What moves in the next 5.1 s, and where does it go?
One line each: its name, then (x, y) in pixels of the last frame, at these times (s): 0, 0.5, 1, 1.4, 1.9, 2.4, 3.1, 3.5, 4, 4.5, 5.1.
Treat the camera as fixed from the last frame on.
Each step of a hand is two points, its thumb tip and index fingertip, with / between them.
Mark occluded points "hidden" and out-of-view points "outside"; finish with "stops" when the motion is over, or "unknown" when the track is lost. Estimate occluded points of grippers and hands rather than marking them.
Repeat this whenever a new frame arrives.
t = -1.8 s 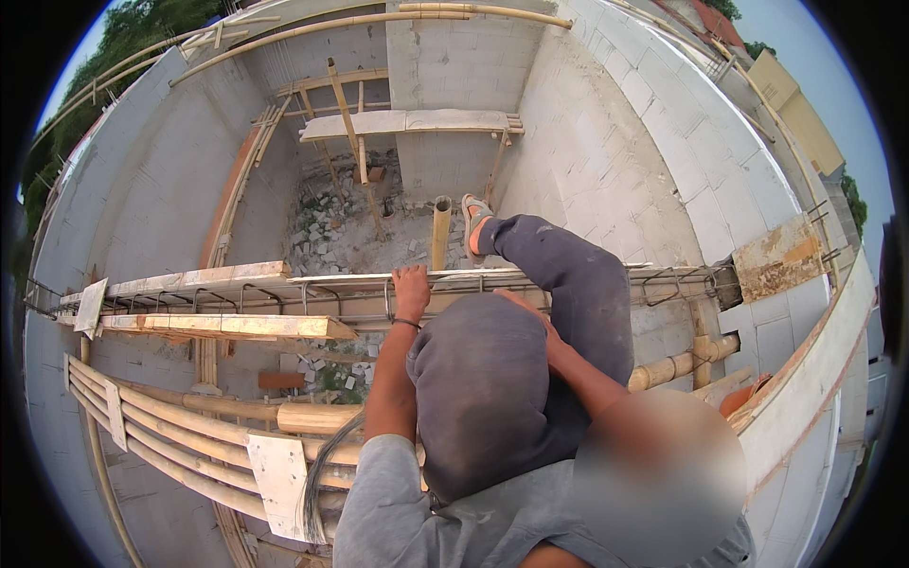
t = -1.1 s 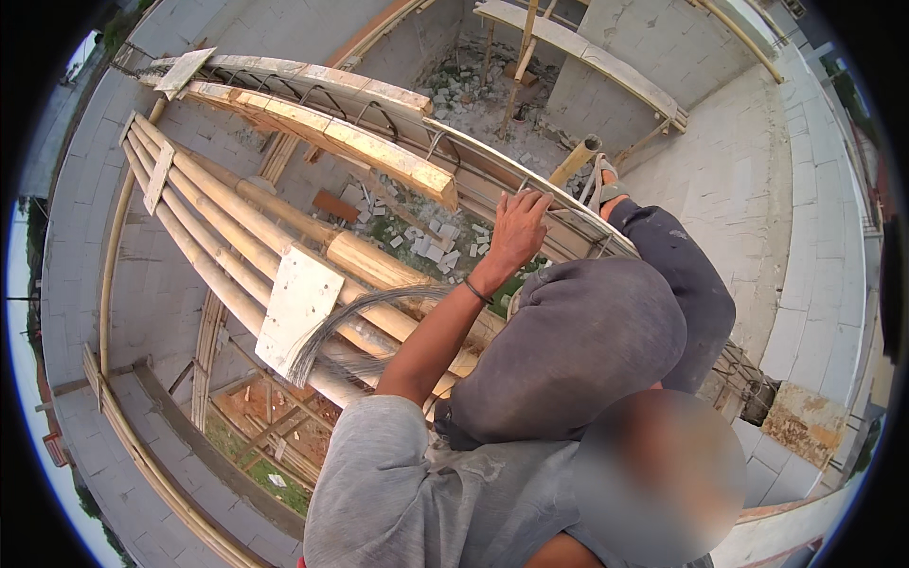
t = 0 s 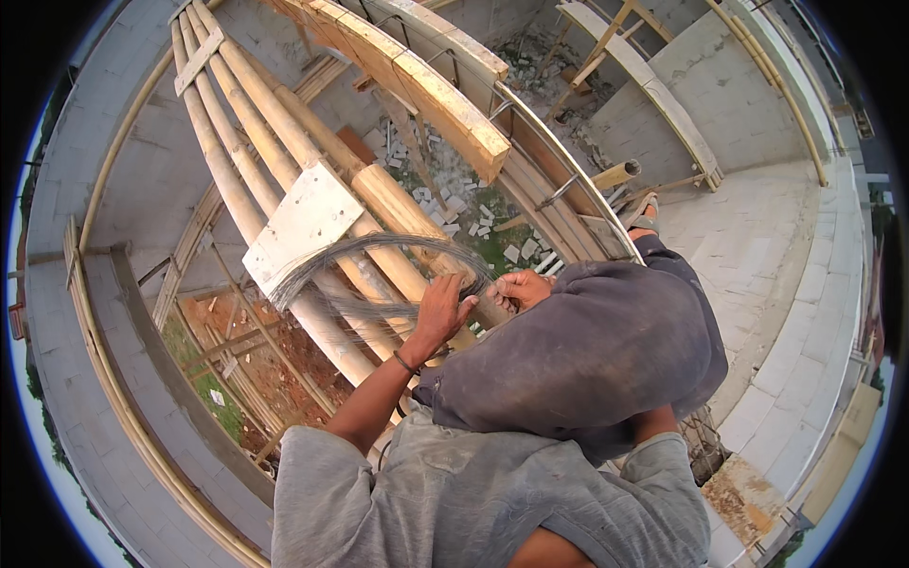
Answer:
coil of grey tie wire: (381, 277) (383, 276) (381, 274) (382, 275) (380, 275) (379, 275) (380, 276) (393, 274) (379, 286) (196, 226) (291, 233)
thin length of tie wire: hidden hidden hidden hidden hidden hidden hidden (604, 219) (791, 204) (802, 219) (800, 223)
left hand: (477, 301)/(466, 280) (471, 312)/(468, 289) (472, 312)/(466, 283) (471, 308)/(465, 285) (477, 293)/(470, 283) (473, 286)/(471, 284) (491, 293)/(473, 277) (481, 300)/(466, 299) (461, 311)/(456, 312) (191, 238)/(188, 245) (332, 269)/(329, 258)
right hand: (495, 284)/(489, 297) (528, 251)/(518, 259) (499, 279)/(504, 286) (713, 188)/(705, 199) (570, 246)/(558, 258) (494, 289)/(496, 293) (492, 284)/(492, 293) (601, 229)/(606, 246) (801, 218)/(796, 236) (809, 229)/(804, 244) (803, 233)/(795, 251)

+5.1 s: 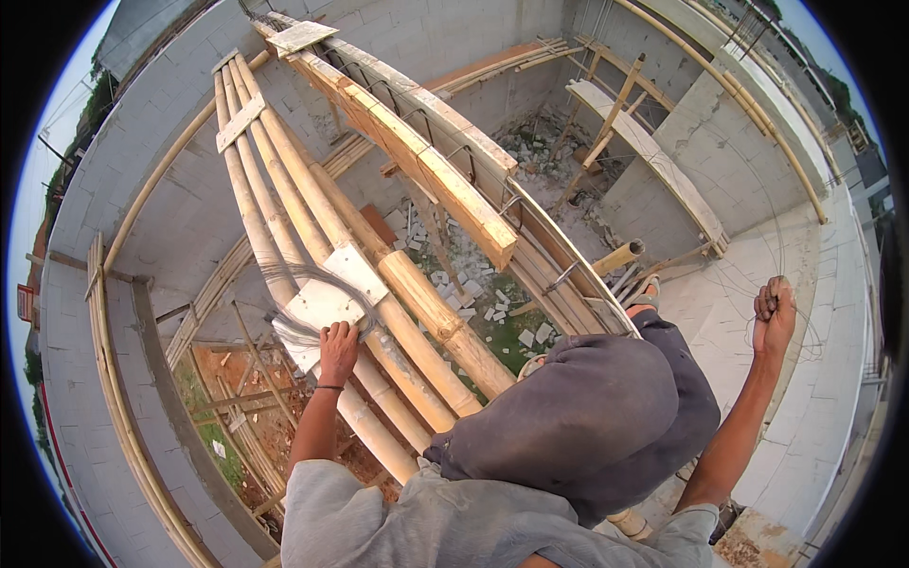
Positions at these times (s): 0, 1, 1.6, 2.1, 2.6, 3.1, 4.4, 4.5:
thin length of tie wire: (780, 273) (662, 276) (678, 310) (652, 306) (649, 285) (642, 280) (505, 207) (500, 203)
left hand: (355, 341)/(353, 331) (661, 187)/(670, 199) (679, 208)/(700, 228) (658, 249)/(654, 275) (638, 200)/(640, 220) (635, 203)/(648, 226) (248, 202)/(245, 241) (228, 202)/(226, 243)
right hand: (783, 281)/(777, 300) (651, 303)/(651, 309) (672, 335)/(650, 334) (654, 339)/(637, 332) (637, 322)/(650, 306) (650, 301)/(643, 295) (736, 240)/(739, 254) (737, 240)/(741, 255)

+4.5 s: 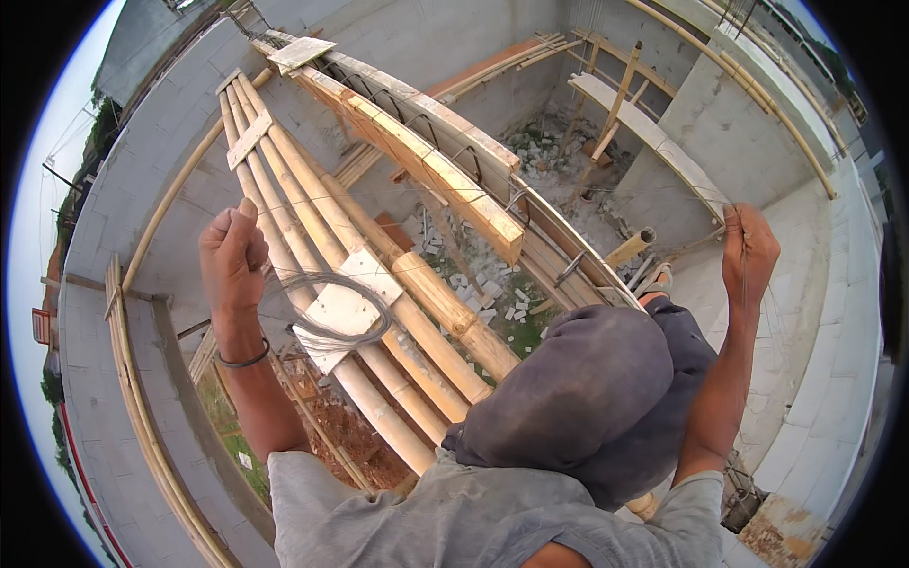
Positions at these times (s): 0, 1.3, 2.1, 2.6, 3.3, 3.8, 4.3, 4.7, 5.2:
thin length of tie wire: (490, 189) (646, 276) (649, 232) (690, 117) (704, 256) (703, 272) (691, 280) (696, 294) (706, 290)
left hand: (246, 207)/(245, 244) (479, 252)/(485, 251) (609, 67)/(632, 84) (688, 118)/(688, 155) (657, 268)/(651, 287) (626, 292)/(617, 289) (679, 268)/(664, 252) (669, 275)/(669, 276) (670, 264)/(662, 272)
right hand: (732, 210)/(738, 225) (771, 237)/(770, 263) (640, 308)/(643, 318) (647, 296)/(646, 280) (759, 249)/(746, 248) (767, 258)/(758, 260) (696, 257)/(690, 265) (697, 267)/(688, 274) (716, 263)/(703, 268)

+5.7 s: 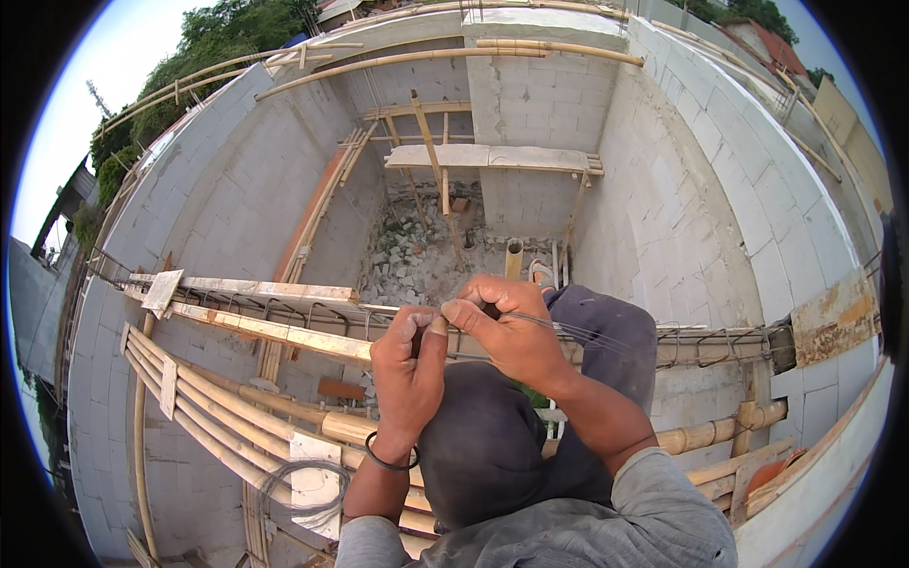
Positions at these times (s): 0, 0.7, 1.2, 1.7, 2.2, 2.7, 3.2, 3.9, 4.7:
thin length of tie wire: (483, 315) (554, 247) (629, 207) (446, 265) (481, 278) (479, 291) (484, 297) (495, 303) (469, 287)
left hand: (437, 317)/(441, 323) (397, 282)/(391, 303) (405, 223)/(400, 222) (458, 265)/(458, 257) (472, 280)/(469, 295) (481, 294)/(467, 309) (488, 301)/(477, 312) (502, 312)/(495, 311) (458, 288)/(466, 278)
right hand: (447, 306)/(455, 317) (661, 192)/(634, 193) (804, 237)/(756, 196) (443, 292)/(447, 303) (492, 282)/(500, 259) (484, 296)/(496, 291) (497, 300)/(495, 296) (509, 300)/(510, 293) (490, 296)/(480, 291)

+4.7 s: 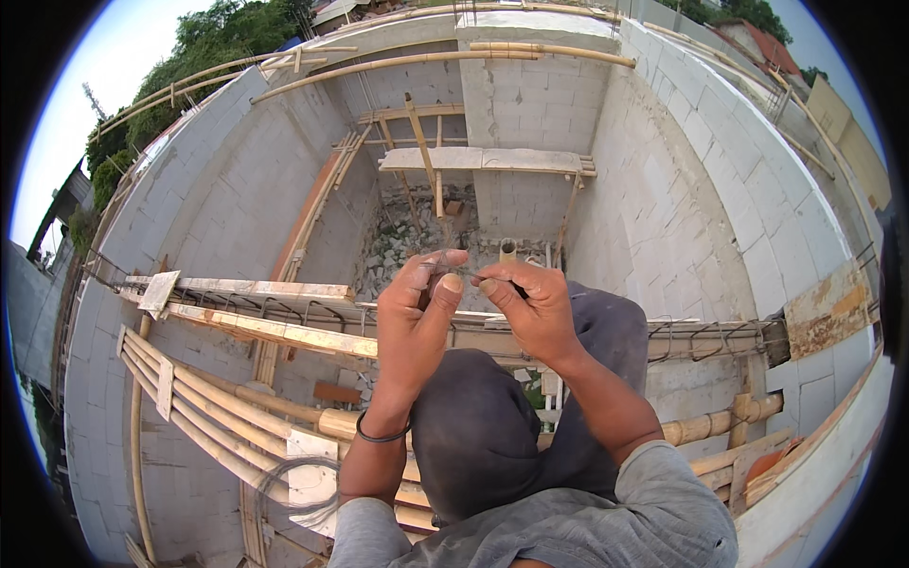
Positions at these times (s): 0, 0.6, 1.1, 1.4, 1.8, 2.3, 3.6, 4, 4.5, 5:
thin length of tie wire: (463, 273) (466, 278) (464, 288) (462, 285) (479, 313) (478, 302) (483, 294) (481, 304) (481, 311) (474, 306)
left hand: (453, 273)/(460, 264) (468, 281)/(463, 276) (459, 278)/(455, 282) (464, 278)/(457, 291) (485, 311)/(473, 311) (465, 286)/(465, 309) (475, 308)/(464, 301) (471, 316)/(461, 306) (470, 324)/(467, 311) (476, 319)/(463, 310)
right hand: (484, 282)/(474, 277) (482, 289)/(482, 289) (479, 301)/(477, 291) (481, 298)/(475, 278) (497, 326)/(482, 315) (485, 303)/(499, 297) (490, 289)/(500, 285) (487, 300)/(490, 296) (493, 313)/(492, 301) (492, 313)/(487, 302)

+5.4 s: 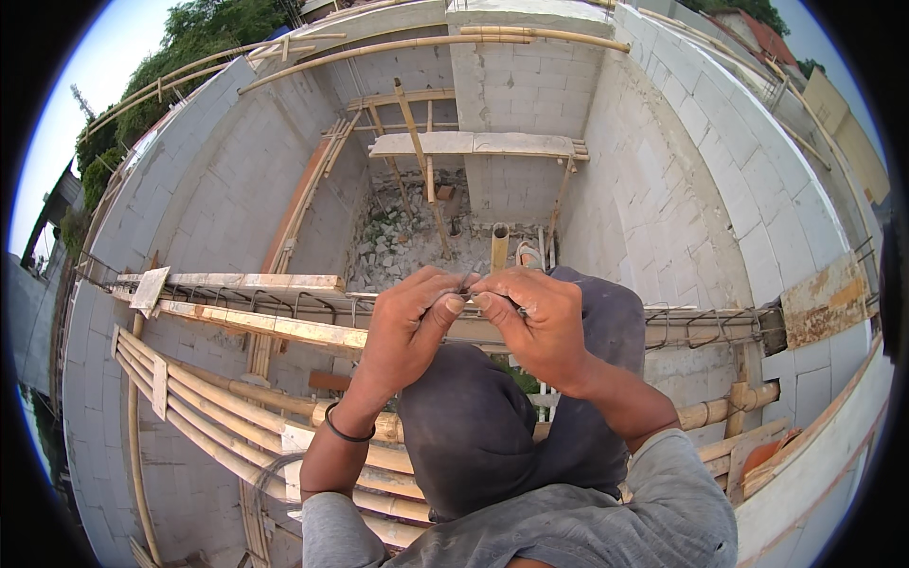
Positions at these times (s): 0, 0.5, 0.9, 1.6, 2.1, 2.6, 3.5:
thin length of tie wire: (467, 295) (472, 301) (472, 302) (467, 302) (463, 301) (461, 303) (466, 318)
left hand: (465, 298)/(468, 282) (473, 308)/(471, 295) (467, 303)/(461, 317) (455, 312)/(437, 331) (452, 301)/(441, 321) (451, 311)/(441, 322) (465, 326)/(460, 312)
right hand: (481, 299)/(480, 288) (476, 299)/(479, 303) (476, 310)/(483, 295) (483, 339)/(493, 322) (477, 315)/(487, 304) (483, 321)/(481, 306) (483, 333)/(481, 309)

